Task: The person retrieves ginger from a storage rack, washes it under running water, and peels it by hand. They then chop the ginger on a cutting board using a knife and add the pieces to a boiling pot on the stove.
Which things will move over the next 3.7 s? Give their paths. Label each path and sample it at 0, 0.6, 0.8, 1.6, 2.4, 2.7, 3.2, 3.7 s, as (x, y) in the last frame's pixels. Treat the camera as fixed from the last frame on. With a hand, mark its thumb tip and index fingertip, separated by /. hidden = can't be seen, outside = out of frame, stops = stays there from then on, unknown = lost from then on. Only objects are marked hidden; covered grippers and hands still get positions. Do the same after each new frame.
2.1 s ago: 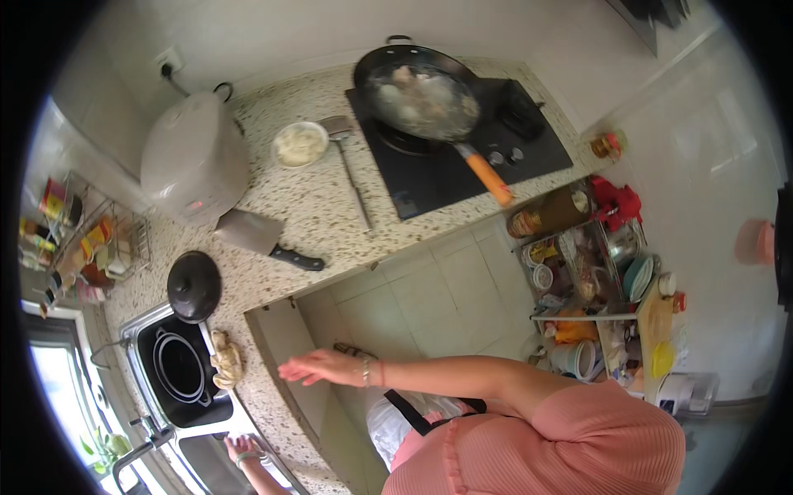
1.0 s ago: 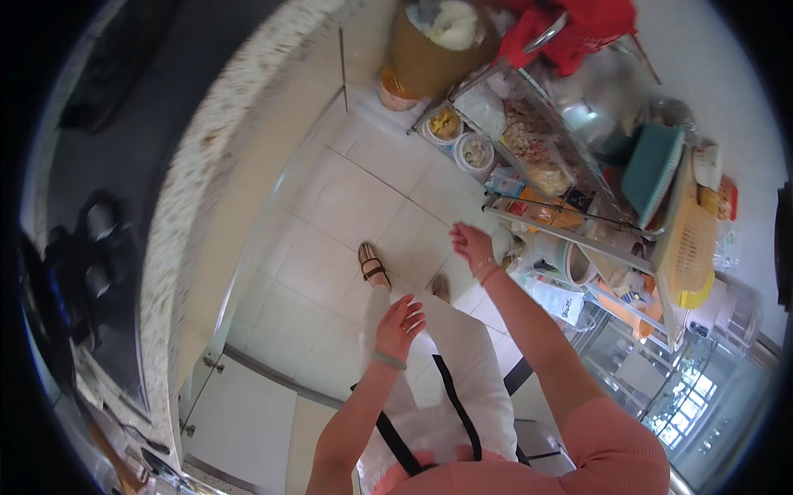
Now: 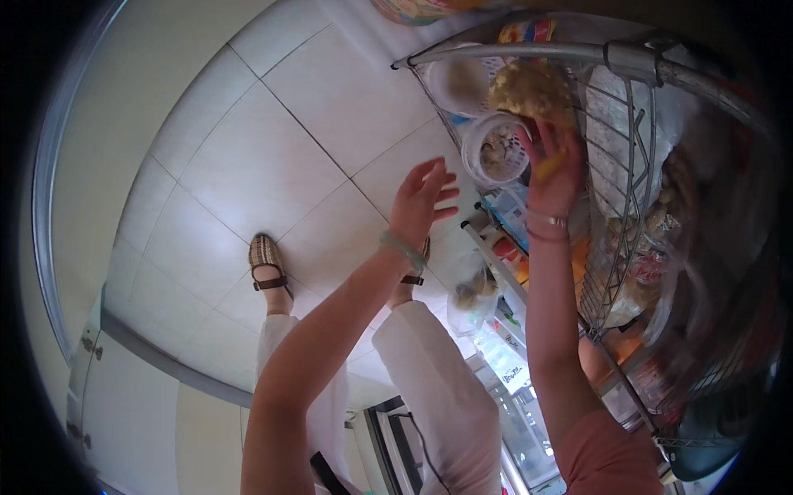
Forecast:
large ginger clump in yellow netting: (529, 90) (451, 147) (448, 159) (502, 158) (468, 83) (472, 86) (472, 86) hidden
long ginger piece: hidden hidden hidden (510, 96) (504, 109) (459, 187) hidden outside
left hand: (441, 165)/(447, 165) (426, 148)/(431, 140) (427, 156)/(430, 144) (508, 171)/(495, 143) (467, 97)/(451, 81) (392, 190)/(423, 176) unknown
right hand: (570, 137)/(564, 119) (488, 83)/(487, 82) (453, 71)/(465, 72) (519, 108)/(524, 110) (519, 119)/(507, 122) (488, 200)/(467, 206) unknown

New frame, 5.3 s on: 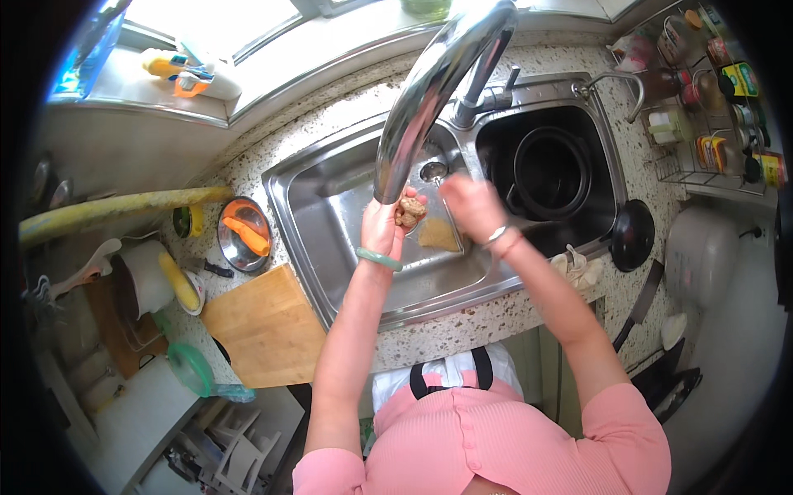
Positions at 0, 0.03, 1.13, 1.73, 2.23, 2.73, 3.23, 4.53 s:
long ginger piece: (410, 212) (410, 213) (377, 214) (394, 246) (382, 238) (389, 230) hidden (380, 243)
yellow scrubbing cloth: (437, 234) (437, 234) (383, 192) (390, 202) (406, 213) (403, 196) (387, 203) (386, 213)
left hand: (396, 187)/(403, 179) (400, 188)/(404, 180) (393, 218)/(392, 203) (382, 215)/(392, 219) (370, 216)/(391, 230) (380, 217)/(396, 232) (383, 218)/(386, 225) (383, 225)/(392, 226)
right hand: (447, 191)/(447, 191) (438, 207)/(440, 207) (392, 201)/(398, 188) (388, 211)/(387, 198) (399, 205)/(398, 194) (392, 193)/(395, 193) (390, 207)/(390, 197) (389, 216)/(389, 203)

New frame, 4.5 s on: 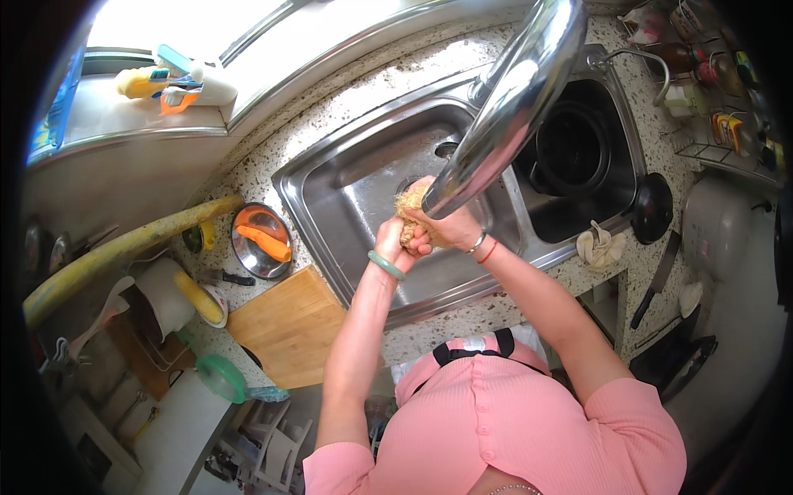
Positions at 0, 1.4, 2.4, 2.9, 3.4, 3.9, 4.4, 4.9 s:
long ginger piece: (408, 231) hidden (421, 205) (416, 213) (415, 208) (414, 203) (421, 204) hidden
yellow scrubbing cloth: (413, 202) (422, 202) (431, 179) (420, 192) (427, 211) (443, 196) (434, 186) (420, 191)
left hand: (408, 212)/(418, 213) (393, 195)/(418, 195) (402, 198)/(423, 205) (399, 196)/(416, 193) (399, 193)/(413, 184) (399, 195)/(411, 187) (408, 197)/(421, 190) (407, 202)/(419, 202)
right hand: (416, 205)/(414, 191) (419, 211)/(414, 194) (421, 189)/(422, 182) (425, 200)/(423, 187) (419, 208)/(420, 198) (432, 185)/(428, 181) (428, 178)/(429, 173) (425, 199)/(423, 189)

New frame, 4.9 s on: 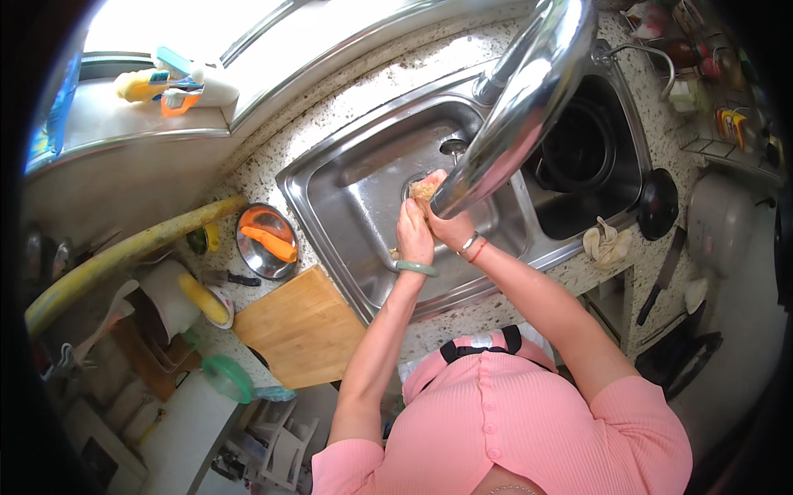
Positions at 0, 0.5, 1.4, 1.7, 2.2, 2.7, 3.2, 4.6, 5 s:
long ginger piece: hidden hidden (429, 193) (427, 195) (423, 200) (419, 206) (429, 213) (408, 211) (381, 226)
yellow scrubbing cloth: (424, 191) (435, 202) (457, 207) (439, 173) (432, 206) (453, 180) (437, 187) (439, 207) (466, 221)
left hand: (412, 201)/(423, 201) (415, 197)/(418, 203) (441, 199)/(436, 189) (444, 210)/(433, 202) (403, 196)/(425, 204) (400, 199)/(425, 214) (409, 198)/(428, 206) (396, 197)/(412, 218) (390, 224)/(380, 215)
right hand: (429, 198)/(427, 188) (429, 200)/(434, 187) (449, 202)/(446, 186) (433, 177)/(431, 170) (426, 207)/(429, 196) (437, 182)/(440, 180) (423, 183)/(432, 182) (427, 183)/(433, 180) (454, 202)/(455, 199)

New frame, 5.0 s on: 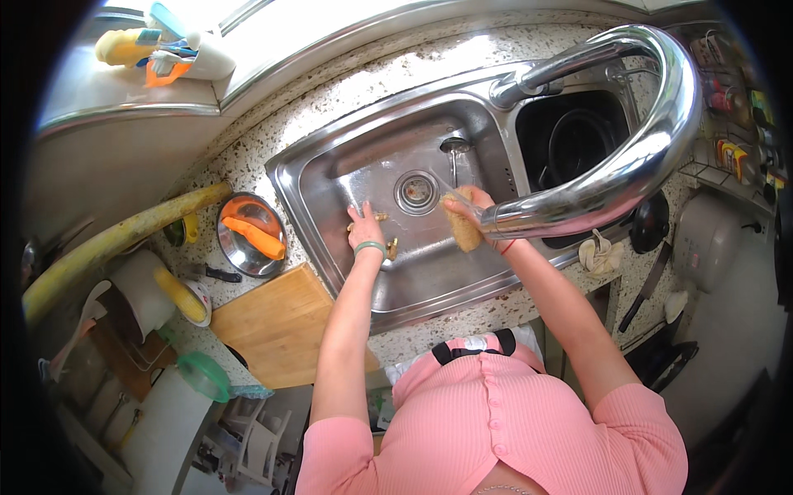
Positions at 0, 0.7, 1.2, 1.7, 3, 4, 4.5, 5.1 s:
small knobby ginger piece: (392, 249) (434, 206) (427, 225) (419, 221) (427, 220) (427, 184) (428, 217) (422, 208)
yellow scrubbing cloth: (462, 222) (466, 209) (447, 220) (444, 202) (438, 192) (449, 226) (440, 209) (457, 202)
left hand: (379, 219)/(369, 209) (419, 199)/(433, 192) (397, 180)/(412, 173) (394, 192)/(415, 189) (406, 189)/(419, 190) (397, 171)/(419, 174) (410, 181)/(428, 194) (408, 193)/(423, 202)
right hand: (452, 201)/(451, 198) (456, 200)/(453, 187) (440, 215)/(436, 197) (438, 196)/(440, 177) (431, 185)/(431, 174) (440, 204)/(438, 187) (443, 209)/(439, 200) (451, 183)/(445, 177)

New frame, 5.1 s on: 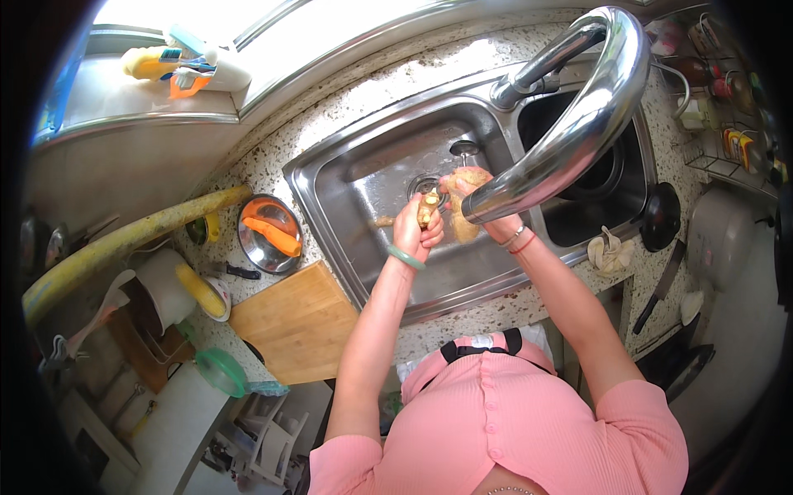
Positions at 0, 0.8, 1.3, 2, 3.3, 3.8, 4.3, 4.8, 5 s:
small knobby ginger piece: (428, 207) (436, 197) (441, 220) (431, 205) hidden hidden (437, 204) stops
yellow scrubbing cloth: (463, 202) (474, 200) (448, 200) (471, 201) (451, 217) (444, 215) (457, 207) (459, 212) (468, 207)
left hand: (417, 194)/(431, 202) (419, 178)/(441, 182) (414, 179)/(459, 200) (413, 186)/(440, 196) (426, 196)/(436, 205) (433, 205)/(435, 209) (441, 210)/(436, 204) (438, 218)/(433, 205) (436, 218)/(430, 200)
right hand: (457, 183)/(451, 178) (468, 179)/(469, 169) (438, 206)/(438, 198) (460, 189)/(463, 180) (451, 187)/(442, 181) (434, 190)/(435, 187) (447, 192)/(447, 184) (449, 185)/(444, 185) (457, 187)/(453, 183)

